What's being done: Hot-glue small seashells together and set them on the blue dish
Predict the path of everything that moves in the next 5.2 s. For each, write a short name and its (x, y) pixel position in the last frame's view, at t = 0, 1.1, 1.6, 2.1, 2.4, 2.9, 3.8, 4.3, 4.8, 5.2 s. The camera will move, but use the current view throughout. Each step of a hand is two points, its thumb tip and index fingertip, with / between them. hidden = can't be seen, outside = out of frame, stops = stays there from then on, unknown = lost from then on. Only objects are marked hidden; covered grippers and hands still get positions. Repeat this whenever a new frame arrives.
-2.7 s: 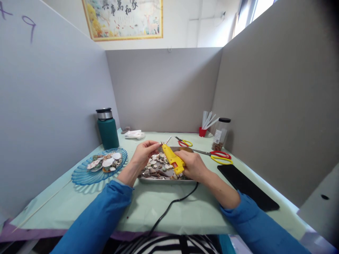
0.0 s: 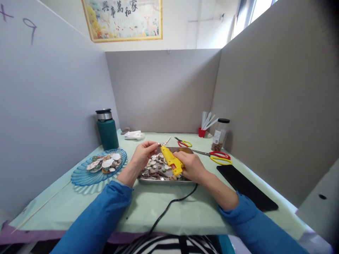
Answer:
yellow hot glue gun: (172, 161) (172, 161) (173, 158) (174, 158) (174, 157) (174, 158) (173, 160) (173, 159) (174, 157) (183, 142)
small pale seashell: (159, 145) (160, 146) (160, 145) (161, 145) (160, 145) (160, 145) (160, 145) (161, 145) (161, 145) (168, 147)
left hand: (159, 145)/(158, 145) (160, 146)/(159, 146) (159, 145)/(157, 145) (159, 146)/(158, 146) (159, 145)/(158, 146) (159, 146)/(158, 146) (160, 146)/(159, 146) (160, 146)/(158, 146) (161, 146)/(159, 146) (165, 148)/(164, 149)
right hand: (178, 166)/(171, 156) (179, 166)/(172, 156) (180, 164)/(173, 156) (180, 164)/(173, 155) (180, 164)/(173, 154) (180, 164)/(173, 155) (178, 166)/(171, 156) (179, 165)/(172, 156) (180, 164)/(173, 155) (175, 153)/(175, 146)

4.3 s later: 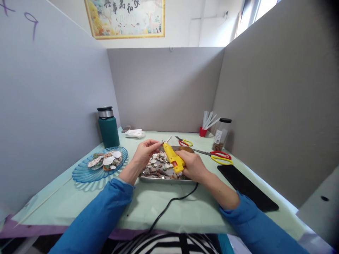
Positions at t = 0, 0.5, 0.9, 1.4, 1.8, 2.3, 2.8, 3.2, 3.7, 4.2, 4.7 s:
yellow hot glue gun: (174, 158) (175, 156) (184, 141) (186, 141) (187, 141) (186, 143) stops
small pale seashell: (162, 143) (162, 144) (169, 146) (174, 150) stops
small gray-brown seashell: hidden hidden hidden hidden hidden (164, 156) (169, 151) (169, 151) (171, 152) stops
left hand: (161, 144)/(159, 144) (162, 144)/(160, 145) (166, 147)/(165, 148) (173, 153)/(172, 154) (162, 172)/(165, 171) (165, 157)/(166, 157) (170, 153)/(168, 152) (170, 151)/(168, 151) (172, 156)/(171, 153) stops
right hand: (180, 164)/(173, 154) (181, 163)/(173, 153) (176, 152)/(176, 145) (176, 150)/(177, 144) (178, 151)/(178, 146) (177, 152)/(177, 147) (175, 153)/(176, 149) stops

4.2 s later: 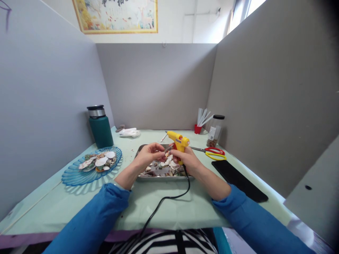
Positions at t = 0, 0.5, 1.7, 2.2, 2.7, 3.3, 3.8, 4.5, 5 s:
left hand: (167, 154)/(163, 151) (168, 154)/(165, 150) (168, 153)/(168, 150) (168, 154)/(168, 152) (168, 154)/(169, 151) (171, 158)/(172, 149) (170, 156)/(168, 151) (170, 155)/(170, 150) (170, 158)/(170, 148)

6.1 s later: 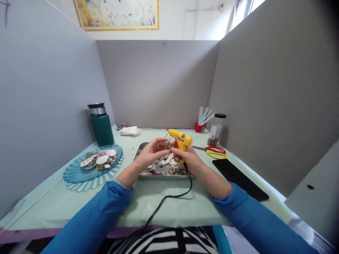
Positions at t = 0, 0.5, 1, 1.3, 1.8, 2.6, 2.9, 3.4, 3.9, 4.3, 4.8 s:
small brownish seashell: hidden hidden hidden hidden (162, 148) (167, 146) (169, 148) stops
left hand: (169, 152)/(169, 141) (171, 156)/(170, 143) (162, 152)/(162, 150) (153, 172)/(155, 170) (163, 149)/(163, 146) (169, 149)/(166, 147) (170, 150)/(168, 150) (170, 151)/(168, 151) (170, 152)/(173, 147) stops

